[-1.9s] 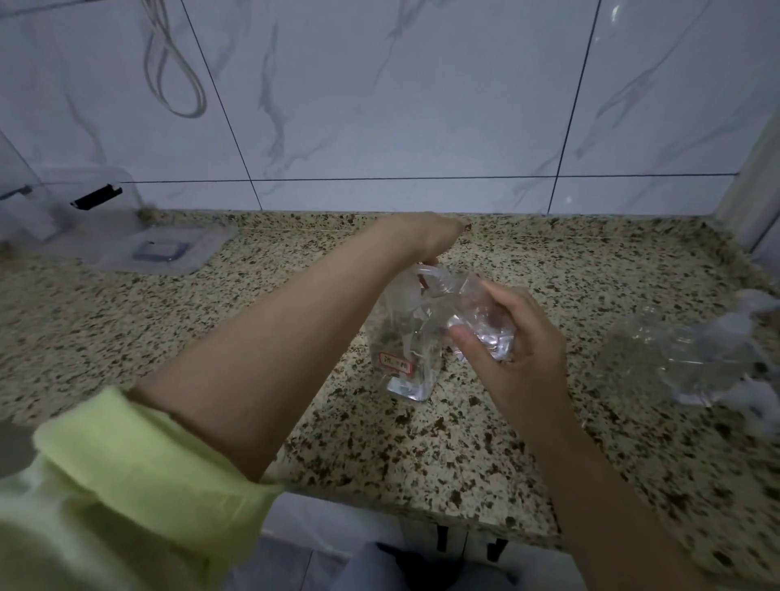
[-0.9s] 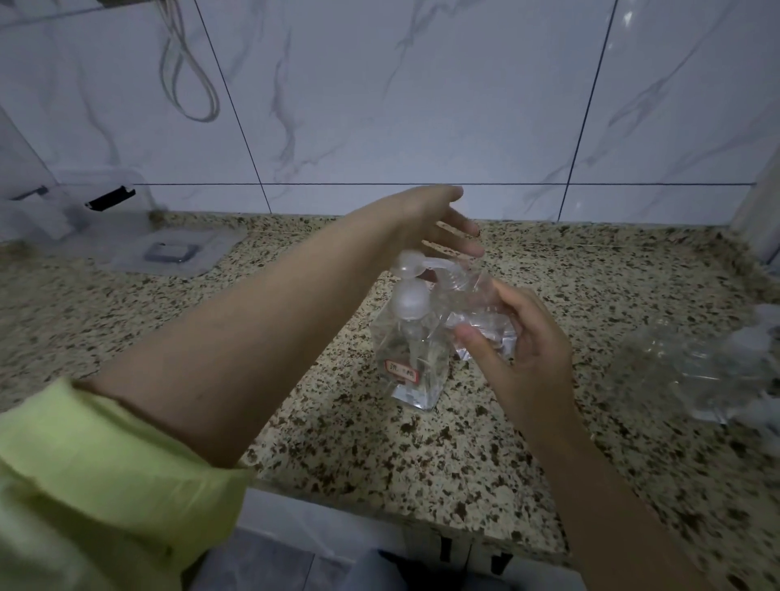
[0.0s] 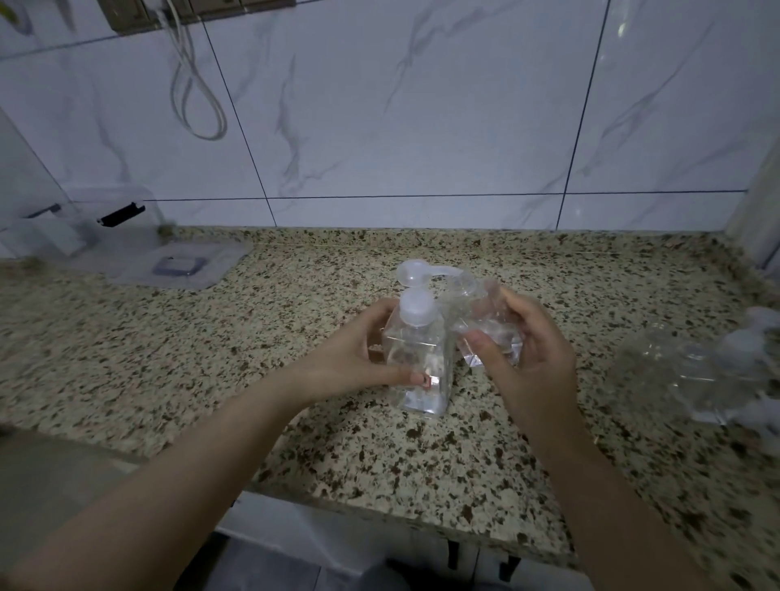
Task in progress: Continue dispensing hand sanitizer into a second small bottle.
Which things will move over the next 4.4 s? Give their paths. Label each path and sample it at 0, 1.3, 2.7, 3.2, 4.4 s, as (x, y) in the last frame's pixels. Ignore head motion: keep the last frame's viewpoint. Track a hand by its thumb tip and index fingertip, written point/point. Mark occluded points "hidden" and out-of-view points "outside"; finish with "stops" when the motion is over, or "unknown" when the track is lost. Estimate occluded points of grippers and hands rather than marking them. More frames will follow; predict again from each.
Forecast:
left hand: (420, 380)/(419, 310) (464, 223)/(460, 237) (482, 234)/(474, 275) (497, 236)/(476, 270) (504, 217)/(484, 264)

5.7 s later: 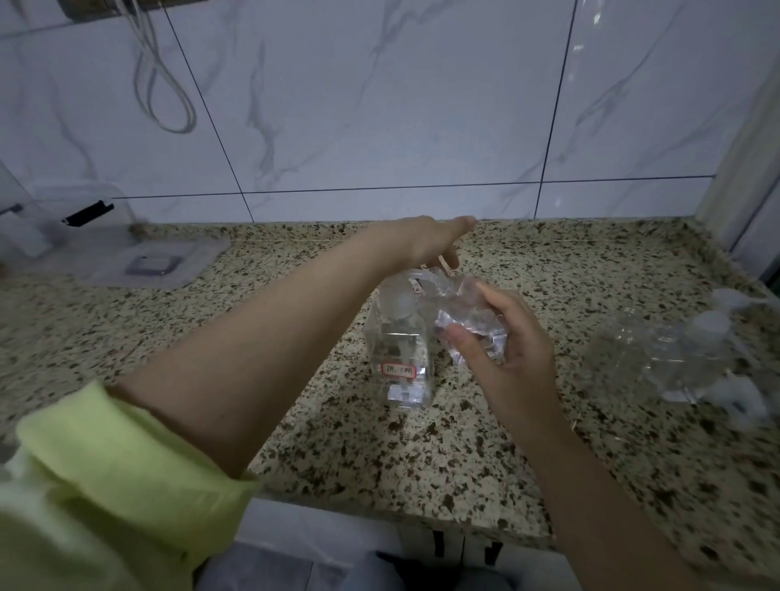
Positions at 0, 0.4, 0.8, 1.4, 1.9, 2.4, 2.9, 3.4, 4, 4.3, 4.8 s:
left hand: (473, 214)/(458, 268) (472, 212)/(457, 264) (472, 214)/(452, 269) (467, 205)/(459, 261) (463, 210)/(459, 266) (467, 211)/(457, 266) (462, 211)/(456, 271) (460, 209)/(456, 265) (461, 204)/(455, 260) (459, 204)/(455, 262) (462, 211)/(455, 267)

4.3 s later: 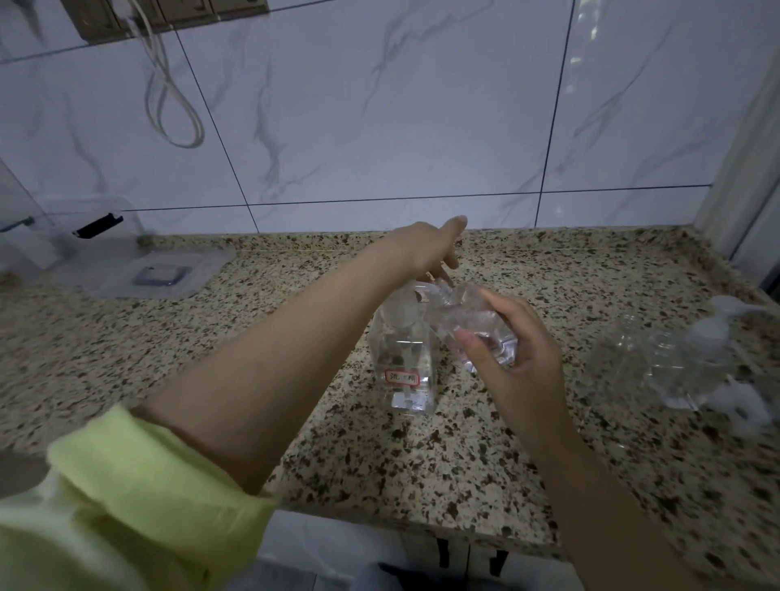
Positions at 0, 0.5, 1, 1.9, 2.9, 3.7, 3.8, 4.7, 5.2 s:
left hand: (459, 215)/(457, 271) (463, 221)/(456, 275) (465, 218)/(455, 276) (468, 222)/(459, 281) (465, 219)/(455, 274) (467, 219)/(454, 274) (464, 220)/(453, 277) (471, 225)/(455, 280) (471, 223)/(460, 272)

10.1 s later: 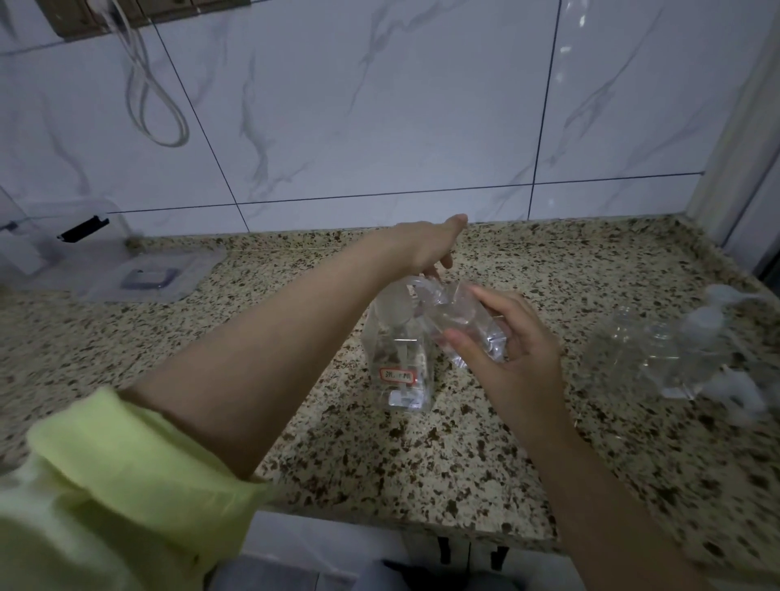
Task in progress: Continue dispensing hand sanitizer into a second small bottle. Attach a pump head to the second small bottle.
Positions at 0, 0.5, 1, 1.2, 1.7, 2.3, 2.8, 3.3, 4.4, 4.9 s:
small clear plastic bottle: (468, 324) (469, 325) (470, 325) (470, 325) (469, 325) (468, 320) (495, 322) (535, 357) (602, 419) (598, 414)
left hand: (461, 209)/(454, 267) (461, 207)/(459, 265) (461, 204)/(457, 263) (461, 205)/(456, 265) (460, 200)/(457, 258) (453, 191)/(451, 251) (449, 190)/(455, 238) (535, 184)/(536, 197) (640, 476)/(580, 386) (626, 446)/(590, 411)
right hand: (448, 333)/(467, 285) (452, 331)/(468, 285) (453, 330)/(469, 286) (452, 329)/(470, 285) (451, 329)/(469, 283) (453, 326)/(478, 283) (492, 331)/(513, 304) (540, 368)/(565, 344) (662, 424)/(692, 408) (710, 399)/(733, 376)

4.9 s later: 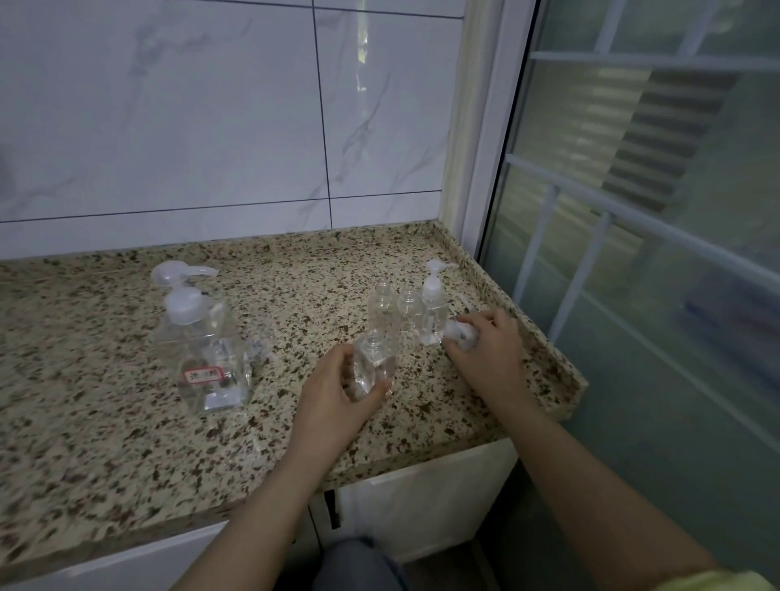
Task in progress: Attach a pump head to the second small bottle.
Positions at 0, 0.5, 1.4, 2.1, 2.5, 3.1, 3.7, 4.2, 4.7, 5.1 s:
small white pump head with tube: (462, 331) (458, 336) (464, 344) (468, 336) (453, 305) (413, 270) (372, 326) stops
right hand: (447, 339)/(458, 322) (455, 336)/(460, 329) (457, 350)/(464, 330) (455, 339)/(473, 321) (433, 317)/(450, 299) (394, 286)/(408, 263) (365, 344)/(376, 293) (360, 361)/(389, 296) (387, 358)/(401, 310) (362, 351)/(368, 325)

